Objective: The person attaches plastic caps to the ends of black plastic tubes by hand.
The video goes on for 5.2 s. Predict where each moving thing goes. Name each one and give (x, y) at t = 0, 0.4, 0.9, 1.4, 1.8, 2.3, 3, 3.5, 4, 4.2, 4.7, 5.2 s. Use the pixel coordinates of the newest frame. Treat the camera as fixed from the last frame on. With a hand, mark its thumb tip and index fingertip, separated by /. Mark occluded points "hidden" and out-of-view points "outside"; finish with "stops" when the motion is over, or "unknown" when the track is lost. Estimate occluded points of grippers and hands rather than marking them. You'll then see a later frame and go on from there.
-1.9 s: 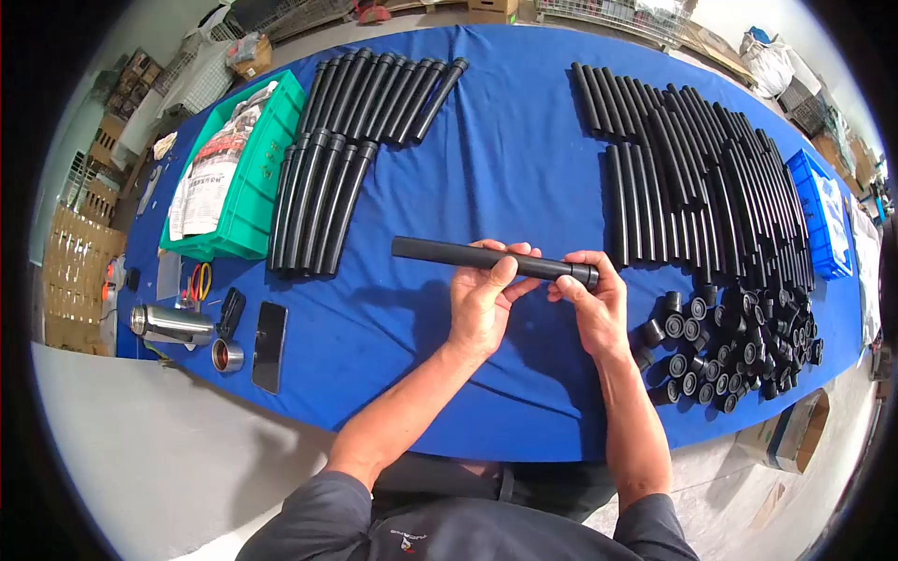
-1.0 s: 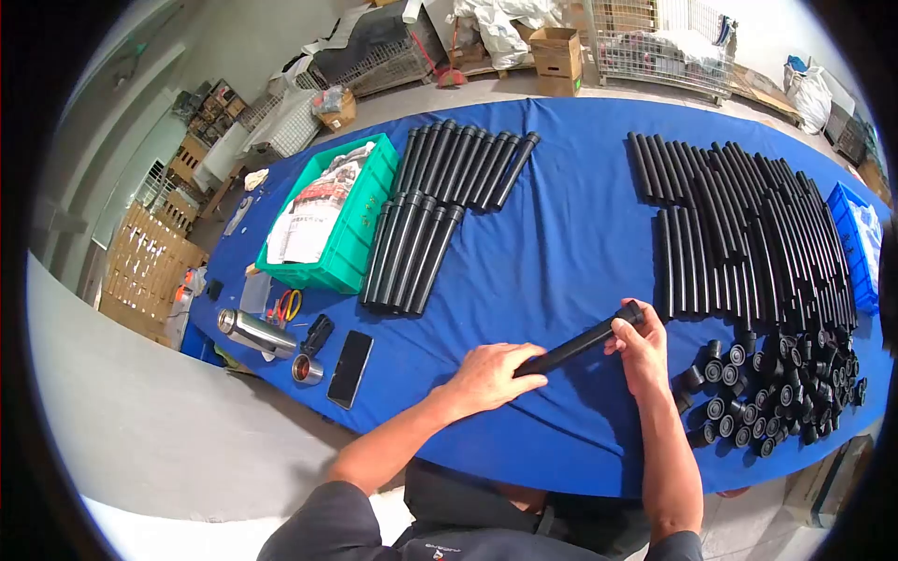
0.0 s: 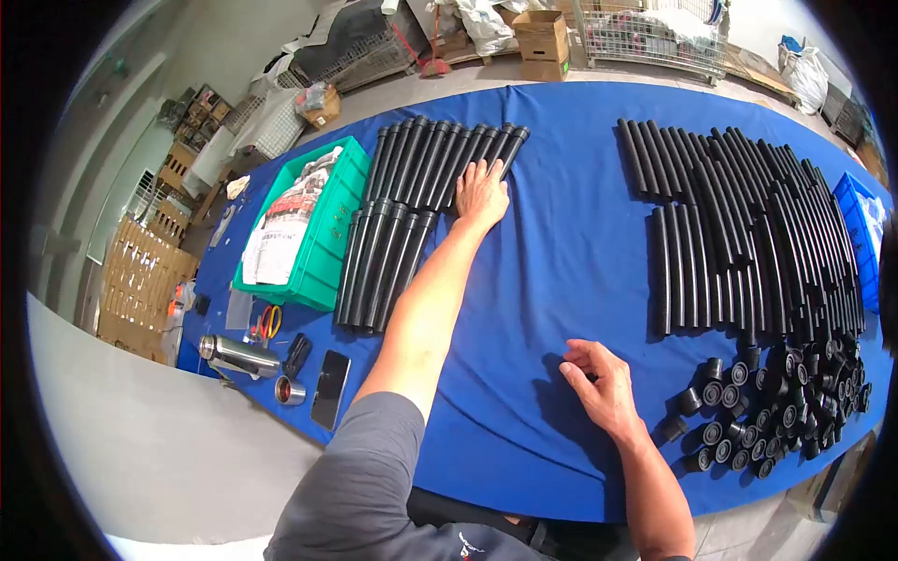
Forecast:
bunch of three black tubes: (721, 215) (721, 215) (721, 215) (721, 215) (721, 215) (721, 215) (721, 215) (721, 215) (721, 215) (724, 223) (712, 207) (683, 201)
left hand: (503, 185)/(496, 160) (505, 184)/(493, 160) (431, 183)/(429, 173) (437, 180)/(437, 170) (437, 181)/(436, 173) (433, 183)/(432, 179) (447, 186)/(444, 172) (653, 222)/(653, 202) (757, 252)/(730, 197) (749, 252)/(729, 200) (729, 227)/(707, 180) (713, 209)/(700, 169)
right hand: (566, 368)/(572, 346) (564, 369)/(570, 348) (564, 367)/(569, 348) (564, 366)/(569, 347) (566, 365)/(570, 348) (565, 367)/(569, 349) (562, 367)/(566, 350) (561, 379)/(564, 373) (563, 384)/(567, 363) (564, 379)/(555, 368) (568, 388)/(572, 360) (559, 372)/(561, 358)

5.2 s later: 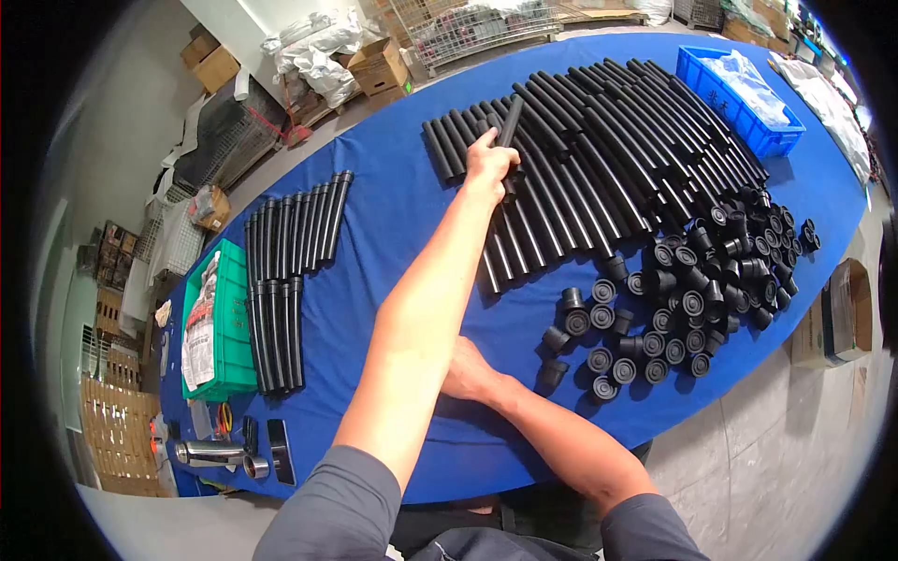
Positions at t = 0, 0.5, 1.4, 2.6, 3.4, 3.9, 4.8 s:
bunch of three black tubes: (494, 165) (399, 248) (434, 268) (439, 270) (452, 258) (443, 261) (456, 271)
black plastic tube: (505, 137) (408, 227) (392, 243) (376, 299) (410, 298) (383, 384) (372, 412)
left hand: (516, 158)/(496, 129) (413, 267)/(402, 229) (402, 225)/(399, 212) (372, 333)/(358, 308) (421, 340)/(415, 311) (389, 434)/(385, 413) (381, 440)/(368, 420)
right hand: (414, 363)/(415, 351) (414, 363)/(428, 362) (417, 363)/(416, 330) (419, 360)/(425, 329) (461, 326)/(445, 295) (441, 354)/(413, 324) (473, 414)/(452, 388)

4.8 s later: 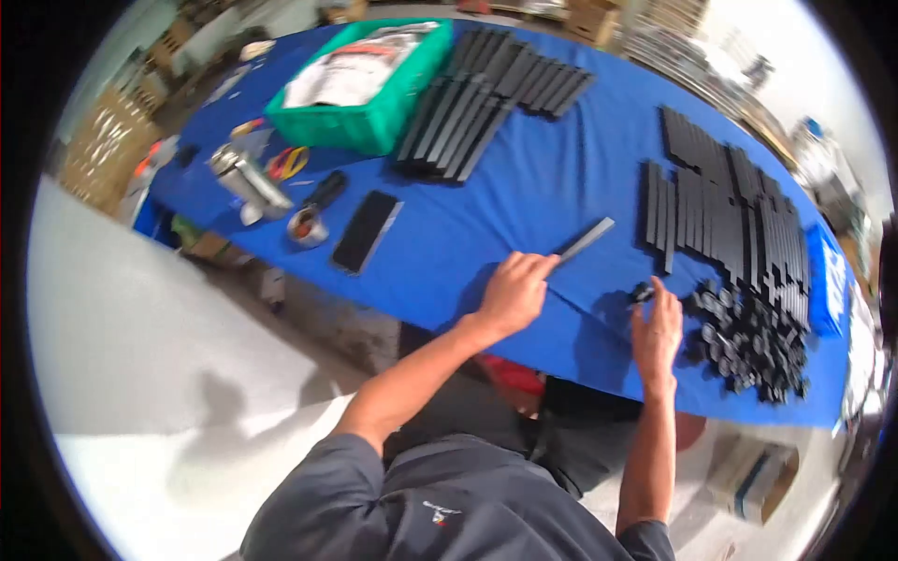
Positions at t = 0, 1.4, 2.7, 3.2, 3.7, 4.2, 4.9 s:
black plastic tube: (564, 254) (520, 349) (505, 331) (529, 276) (585, 333) (551, 384) (527, 377)
black plastic cap: (641, 293) (633, 287) hidden (632, 291) (636, 342) (611, 396) (596, 397)
left hand: (543, 284)/(553, 258) (513, 374)/(533, 354) (476, 311)/(492, 316) (542, 284)/(542, 270) (573, 349)/(584, 321) (542, 400)/(556, 369) (536, 400)/(551, 369)
right hand: (642, 310)/(654, 279) (624, 300)/(651, 273) (628, 290)/(652, 267) (625, 298)/(638, 279) (635, 354)/(632, 321) (599, 408)/(606, 381) (576, 407)/(580, 385)

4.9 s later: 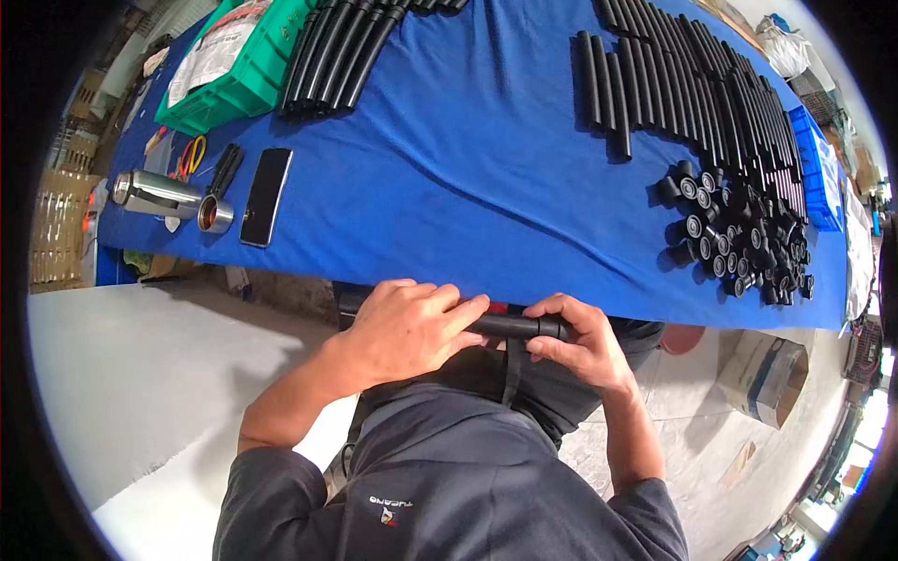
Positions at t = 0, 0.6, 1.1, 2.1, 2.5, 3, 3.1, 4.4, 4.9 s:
black plastic tube: (456, 318) (464, 317) (456, 316) (461, 336) (478, 327) (518, 159) (495, 179) (484, 186) (498, 195)
black plastic cap: (553, 330) (564, 327) (560, 328) (579, 339) (585, 323) (594, 218) (576, 241) (548, 246) (561, 261)
left hand: (473, 346)/(483, 304) (480, 345)/(496, 300) (480, 342)/(489, 296) (451, 362)/(465, 347) (470, 351)/(479, 349) (474, 171)/(497, 140) (459, 161)/(473, 142) (479, 173)/(478, 160) (482, 180)/(485, 166)
right hand: (527, 347)/(530, 316) (535, 341)/(538, 314) (531, 342)/(535, 313) (532, 363)/(549, 313) (555, 319)/(572, 306) (602, 208)/(595, 213) (537, 233)/(555, 223) (527, 250)/(547, 223) (532, 259)/(545, 237)

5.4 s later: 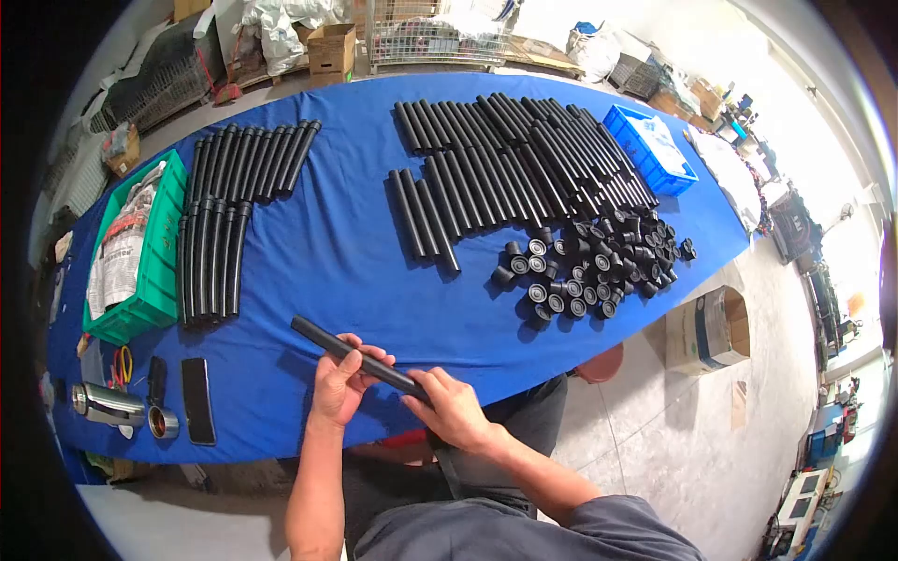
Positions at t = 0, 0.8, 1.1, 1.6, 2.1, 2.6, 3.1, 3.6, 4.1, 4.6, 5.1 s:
right hand: (404, 400)/(411, 371) (403, 403)/(410, 383) (401, 399)/(410, 376) (406, 409)/(410, 382) (406, 400)/(412, 385) (414, 398)/(420, 367) (406, 399)/(410, 371) (404, 396)/(411, 373) (411, 387)/(415, 364) (418, 389)/(414, 378) (421, 390)/(422, 369)

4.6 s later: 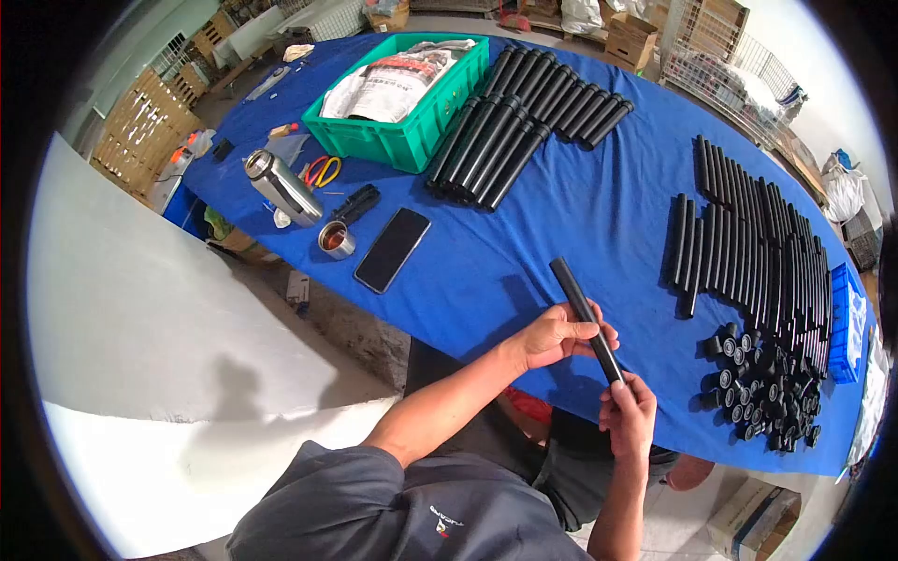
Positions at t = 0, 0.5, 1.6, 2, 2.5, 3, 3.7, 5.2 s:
black plastic tube: (591, 327) (597, 334) (585, 247) (532, 165) (531, 168) stops
black plastic cap: (620, 391) (623, 401) (639, 233) (560, 138) stops
small steel cup: (337, 240) (337, 240) (337, 240) (337, 240) (337, 240) (334, 240) (341, 241) (593, 531)
left hand: (595, 325)/(601, 315) (600, 329)/(603, 318) (566, 267)/(561, 243) (534, 181)/(526, 172) (544, 182)/(537, 168) (353, 243)/(306, 225) (360, 252)/(325, 230) outside
right hand: (614, 386)/(613, 374) (613, 388)/(628, 372) (648, 333)/(659, 322) (660, 330)/(660, 330) stops

